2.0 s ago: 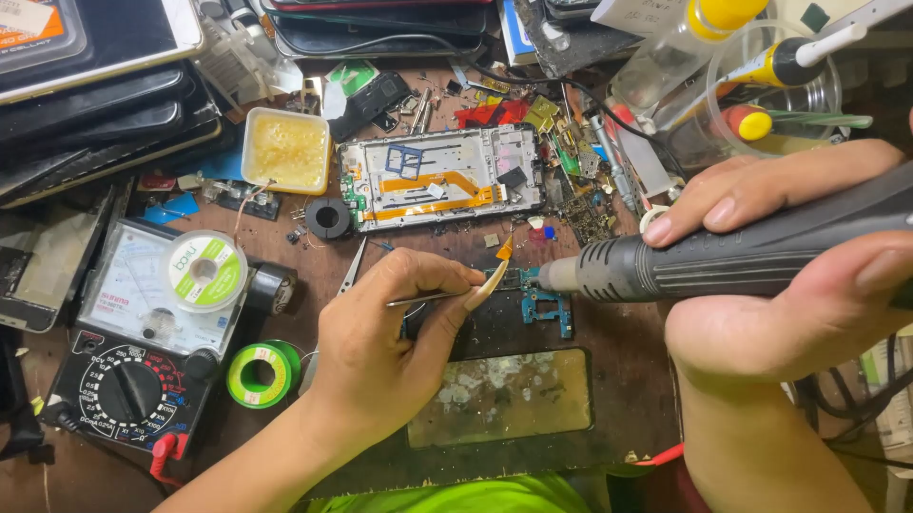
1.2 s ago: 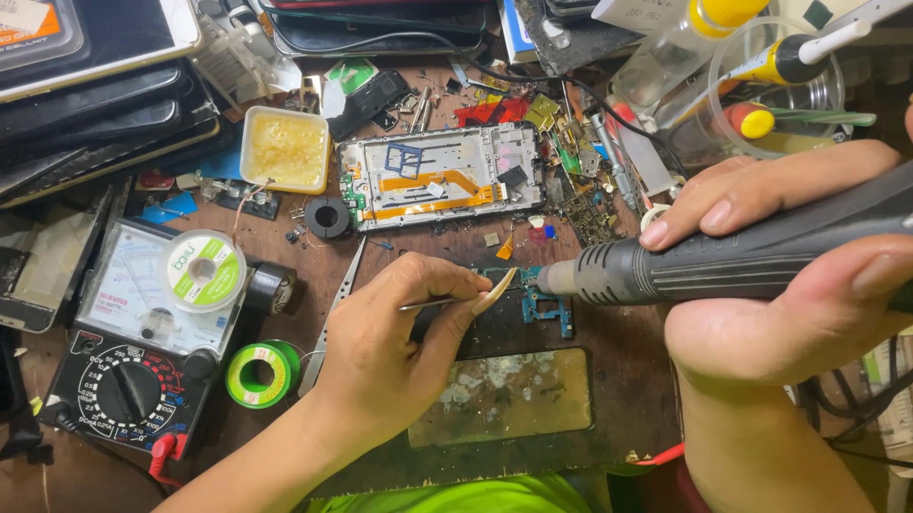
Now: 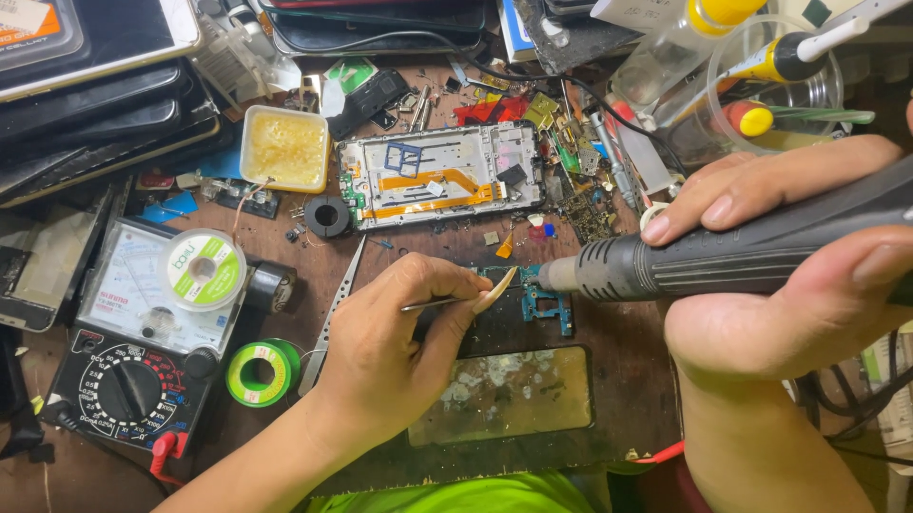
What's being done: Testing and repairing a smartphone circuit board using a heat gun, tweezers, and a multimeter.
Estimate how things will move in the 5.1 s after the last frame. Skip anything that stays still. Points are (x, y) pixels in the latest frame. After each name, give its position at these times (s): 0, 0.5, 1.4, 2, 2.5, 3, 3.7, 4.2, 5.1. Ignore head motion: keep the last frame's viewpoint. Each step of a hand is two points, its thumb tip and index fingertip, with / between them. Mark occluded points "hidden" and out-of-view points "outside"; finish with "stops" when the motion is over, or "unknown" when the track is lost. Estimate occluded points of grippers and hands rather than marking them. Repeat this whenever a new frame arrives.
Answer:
black hot air gun: (742, 258) (744, 256) (745, 258) (743, 255) (745, 255) (748, 254) (792, 262) (762, 254) (747, 260)
right hand: (889, 238)/(741, 225) (888, 233)/(749, 224) (891, 236)/(741, 227) (905, 230)/(748, 216) (904, 236)/(759, 217) (910, 235)/(752, 214) outside/(900, 110) outside/(903, 92) outside/(831, 132)

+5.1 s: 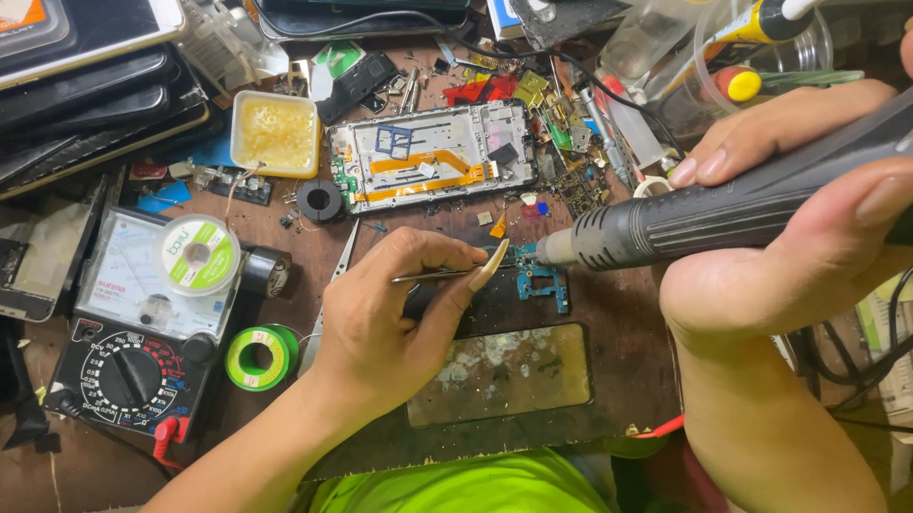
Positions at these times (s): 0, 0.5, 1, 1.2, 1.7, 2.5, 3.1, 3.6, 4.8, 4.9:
pointed metal tweezers: (454, 274) (460, 276) (459, 274) (459, 274) (457, 274) (458, 274) (456, 275) (454, 273) (438, 259) (437, 259)
left hand: (478, 272)/(471, 260) (485, 275)/(474, 264) (482, 273)/(471, 262) (482, 274)/(472, 260) (482, 273)/(471, 262) (483, 273)/(471, 262) (481, 270)/(472, 262) (480, 272)/(468, 261) (462, 250)/(440, 249) (460, 252)/(439, 251)
right hand: (889, 169)/(812, 82) (891, 166)/(757, 175) (898, 170)/(877, 53) (891, 175)/(875, 51) (898, 177)/(884, 51) (893, 178)/(885, 51) (901, 182)/(876, 56) (899, 176)/(762, 172) (905, 181)/(755, 177) (911, 198)/(882, 59)

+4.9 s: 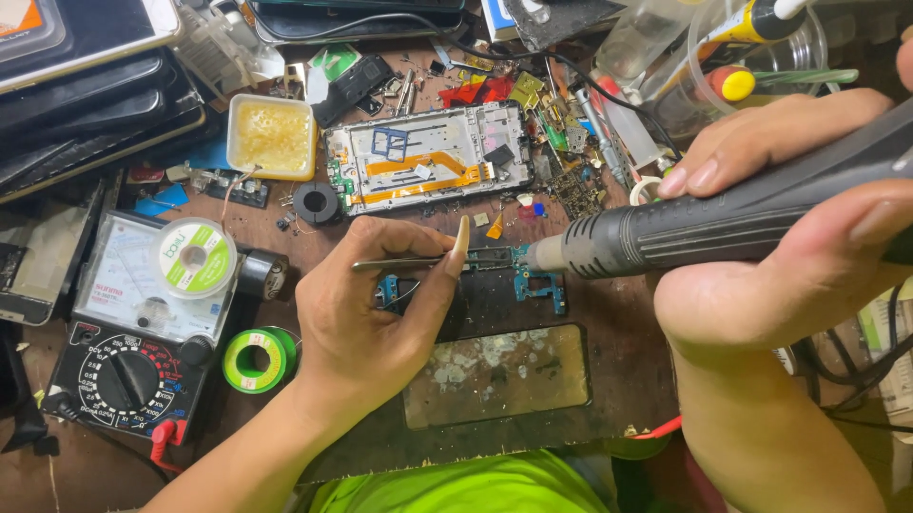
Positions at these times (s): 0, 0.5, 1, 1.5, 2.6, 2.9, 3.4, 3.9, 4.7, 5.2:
black hot air gun: (728, 225) (723, 222) (738, 217) (753, 219) (717, 214) (711, 216) stops
left hand: (454, 253)/(432, 252) (462, 260)/(442, 256) (470, 266)/(453, 260) (464, 263)/(452, 257) (459, 260)/(452, 253) (458, 260)/(452, 253) (457, 259)/(451, 257) (459, 259)/(451, 254) stops
right hand: (896, 198)/(869, 59) (877, 175)/(743, 183) (906, 188)/(748, 176) outside/(912, 43) (873, 183)/(749, 174) (856, 191)/(743, 176) stops

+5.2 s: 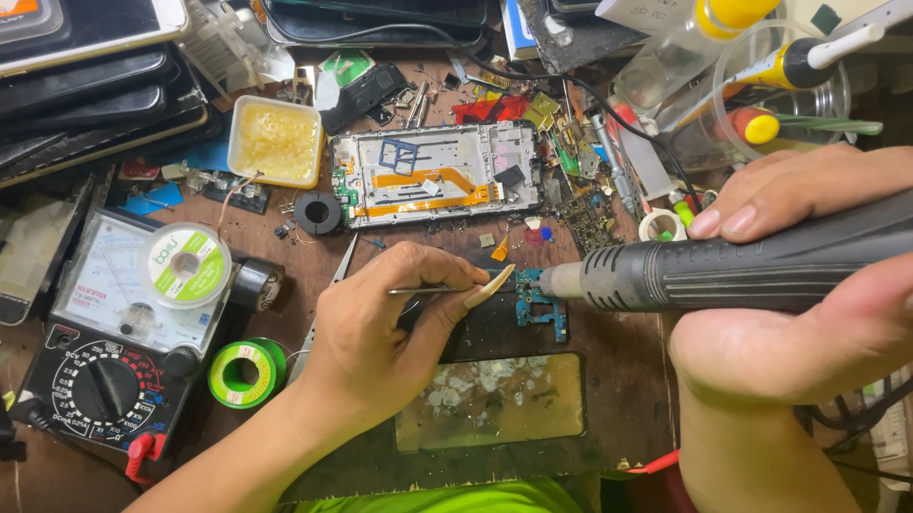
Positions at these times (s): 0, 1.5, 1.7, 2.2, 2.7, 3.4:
black hot air gun: (739, 274) (739, 274) (739, 274) (764, 260) (782, 263) (783, 265)
pointed metal tweezers: (452, 289) (453, 292) (453, 292) (431, 283) (442, 274) (456, 271)
left hand: (473, 289)/(467, 283) (471, 288)/(466, 287) (470, 289)/(465, 288) (460, 280)/(448, 273) (462, 271)/(453, 266) (472, 270)/(468, 263)
right hand: (906, 273)/(767, 232) (911, 267)/(769, 229) (906, 267)/(767, 229) outside/(836, 206) outside/(856, 212) outside/(852, 219)

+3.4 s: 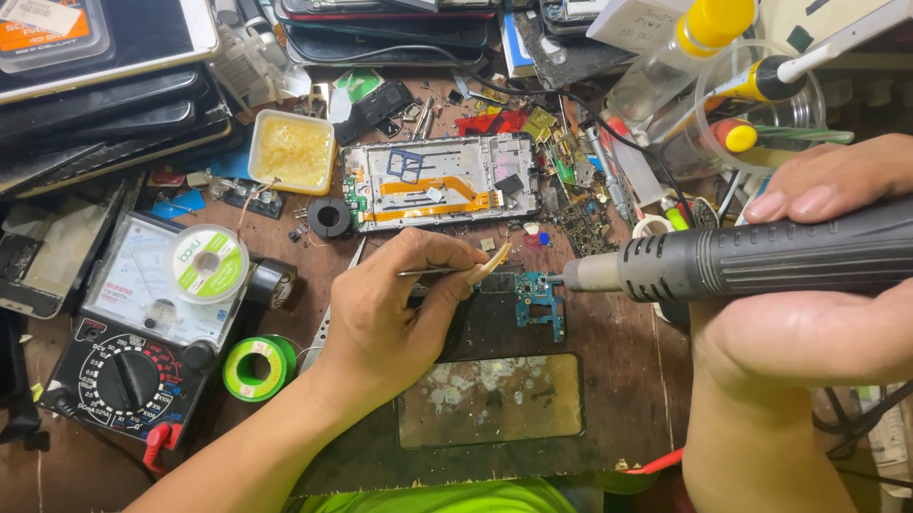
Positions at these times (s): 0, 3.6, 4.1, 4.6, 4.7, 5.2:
pointed metal tweezers: (456, 269) (402, 246) (404, 250) (404, 261) (390, 264) (207, 288)
left hand: (472, 269)/(467, 261) (453, 271)/(424, 268) (449, 274)/(423, 269) (440, 281)/(413, 283) (432, 282)/(396, 290) (185, 332)/(110, 345)

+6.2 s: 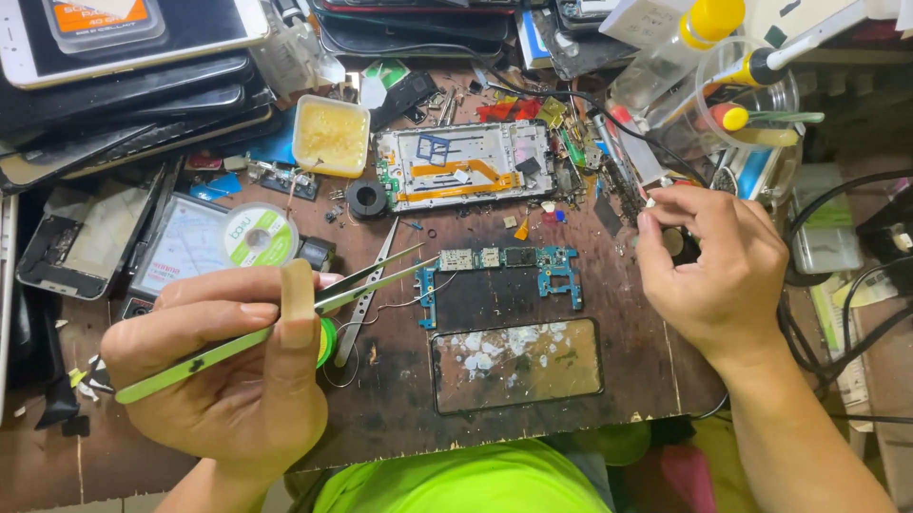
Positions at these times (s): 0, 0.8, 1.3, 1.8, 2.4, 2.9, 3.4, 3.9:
pointed metal tweezers: (282, 328) (310, 353) (401, 364) (406, 344) stops
left hand: (298, 311)/(244, 317) (325, 359)/(335, 355) (422, 415)/(441, 384) (377, 480)/(407, 458) (334, 475)/(311, 492) (345, 469)/(328, 462) unknown
right hand: (653, 210)/(664, 198) (713, 298)/(748, 278) (691, 368)/(715, 359) (633, 469)/(654, 474) (601, 417)/(596, 398) (513, 427)/(528, 426) (515, 413)/(539, 414) (540, 400)/(549, 398)

